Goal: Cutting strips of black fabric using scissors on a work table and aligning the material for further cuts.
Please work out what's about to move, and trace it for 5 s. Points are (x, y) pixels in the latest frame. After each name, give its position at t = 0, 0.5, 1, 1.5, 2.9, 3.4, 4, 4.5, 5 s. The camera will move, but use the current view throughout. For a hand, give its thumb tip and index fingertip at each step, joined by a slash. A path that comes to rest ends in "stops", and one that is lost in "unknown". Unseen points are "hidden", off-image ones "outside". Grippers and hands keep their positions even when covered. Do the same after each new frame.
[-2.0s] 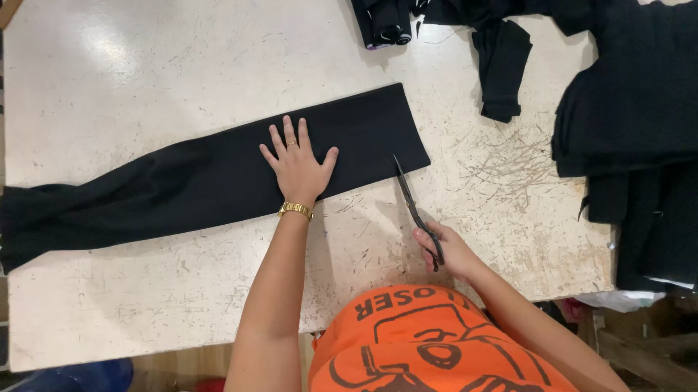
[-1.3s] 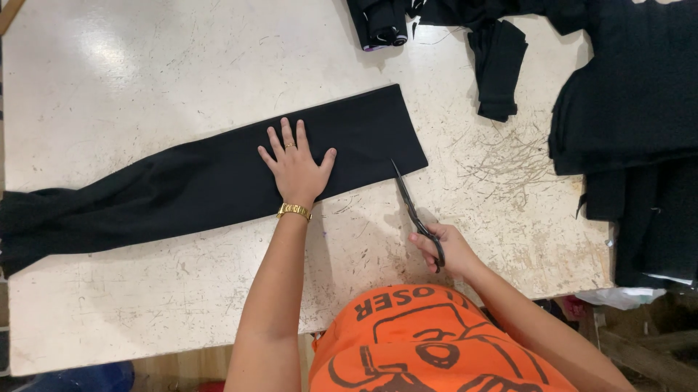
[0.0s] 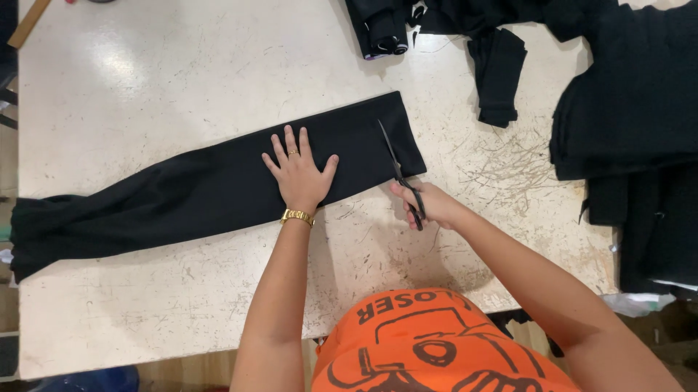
long black fabric piece: (224, 187) (224, 188) (223, 188) (224, 187) (211, 185) stops
black tailor's scissors: (398, 172) (399, 173) (392, 154) (387, 137) (386, 210) (381, 211) (377, 199) (373, 191) (365, 168)
left hand: (336, 158)/(303, 130) (336, 157)/(303, 130) (337, 158)/(303, 130) (336, 158)/(303, 130) (332, 147)/(299, 120) stops
right hand: (389, 187)/(404, 209) (391, 191)/(404, 209) (385, 176)/(397, 193) (377, 152)/(395, 176) (381, 227)/(394, 252) (373, 226)/(389, 249) (371, 218)/(387, 239) (367, 212)/(383, 230) (355, 185)/(373, 208)

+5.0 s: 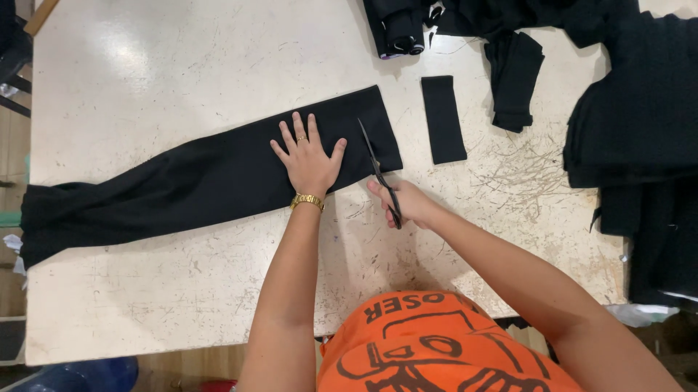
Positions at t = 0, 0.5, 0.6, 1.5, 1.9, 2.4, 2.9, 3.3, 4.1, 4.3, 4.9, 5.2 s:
black tailor's scissors: (376, 167) (374, 160) (370, 150) (366, 133) (369, 133) (409, 226) stops
black fabric strip: (443, 120) (443, 120) (443, 120) (443, 120) (443, 120) (443, 120) (443, 120) (443, 120) (454, 120) (464, 113) (566, 11) (533, 61)
black fabric strip: hidden hidden hidden hidden hidden (384, 128) (383, 125) (422, 109) (442, 119) (460, 116) (562, 13) (529, 64)
left hand: (345, 141)/(311, 116) (345, 142)/(312, 117) (345, 142)/(312, 117) (345, 140)/(311, 118) (344, 141)/(311, 117) (345, 143)/(312, 117) (345, 143)/(313, 118) (344, 142)/(311, 117) (346, 144)/(313, 119) (346, 143)/(314, 119) (346, 143)/(312, 118) (383, 150)/(350, 121)
right hand: (366, 183)/(383, 207) (362, 177)/(380, 201) (359, 167)/(377, 192) (356, 148)/(373, 172) (362, 154)/(377, 171) (445, 251)/(449, 232) (391, 176)/(382, 160) (451, 69)/(437, 60) (456, 163)/(455, 156) (492, 118)/(491, 106) (573, 37)/(572, 28) (461, 128)/(460, 107)

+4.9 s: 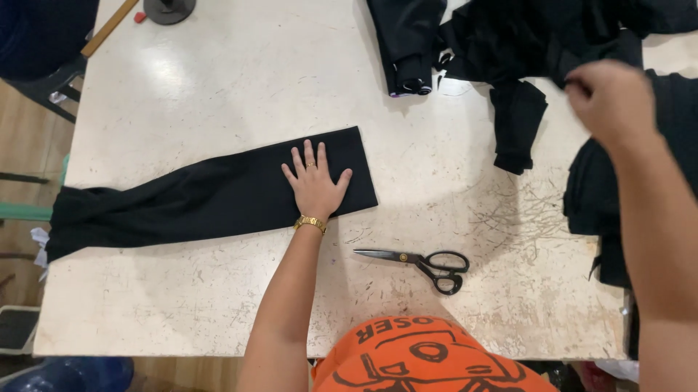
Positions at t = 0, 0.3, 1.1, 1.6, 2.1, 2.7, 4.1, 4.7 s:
long black fabric piece: (218, 198) (233, 198) (266, 206) stops
black fabric strip: (565, 63) (534, 104) stops
black fabric strip: (562, 65) (530, 108) stops
left hand: (350, 169)/(321, 143) (384, 178)/(355, 149) (236, 189)/(227, 176) (176, 188)/(179, 184) (180, 195)/(176, 187) (197, 208)/(198, 192) (261, 190)/(263, 186) (255, 193)/(257, 188)
right hand: (569, 88)/(569, 79) (459, 164)/(459, 144) (419, 178)/(424, 154) (437, 158)/(436, 137) (437, 158)/(433, 149) (441, 161)/(441, 157) (423, 167)/(411, 150) (410, 170)/(410, 163)

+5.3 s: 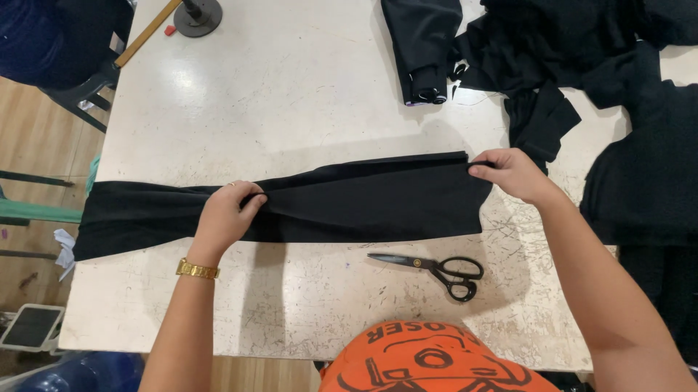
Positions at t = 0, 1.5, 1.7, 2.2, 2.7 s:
long black fabric piece: (286, 209) (294, 208) (299, 212) (315, 229) (330, 232)
left hand: (263, 199)/(262, 194) (228, 212)/(242, 203) (202, 216)/(218, 201) (154, 230)/(169, 215) (179, 218)/(185, 213)
right hand: (473, 169)/(467, 164) (554, 188)/(551, 180) (592, 196)/(583, 188) (673, 198)/(660, 184) (674, 181)/(659, 173)

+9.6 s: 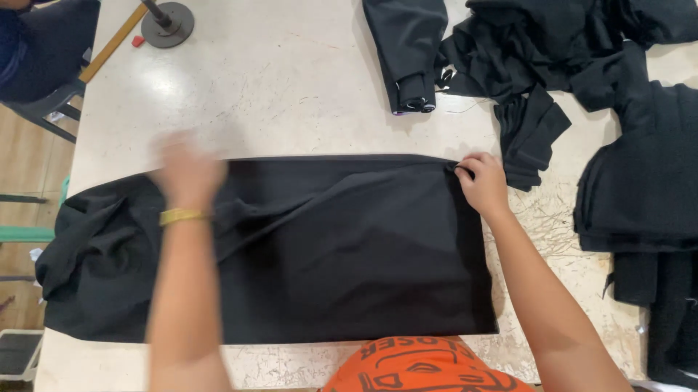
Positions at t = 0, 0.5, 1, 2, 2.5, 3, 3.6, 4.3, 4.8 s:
left hand: (216, 151)/(194, 140) (451, 185)/(443, 186) (454, 163)/(457, 163) (473, 165)/(470, 169) (475, 187)/(472, 177) (470, 193)/(470, 185) (479, 192)/(477, 187) (478, 181)/(476, 185) (479, 181)/(479, 183)
right hand: (457, 170)/(459, 166) (453, 206)/(444, 198) (468, 187)/(467, 182) (480, 184)/(479, 177) (487, 180)/(486, 173) (487, 190)/(491, 182) stops

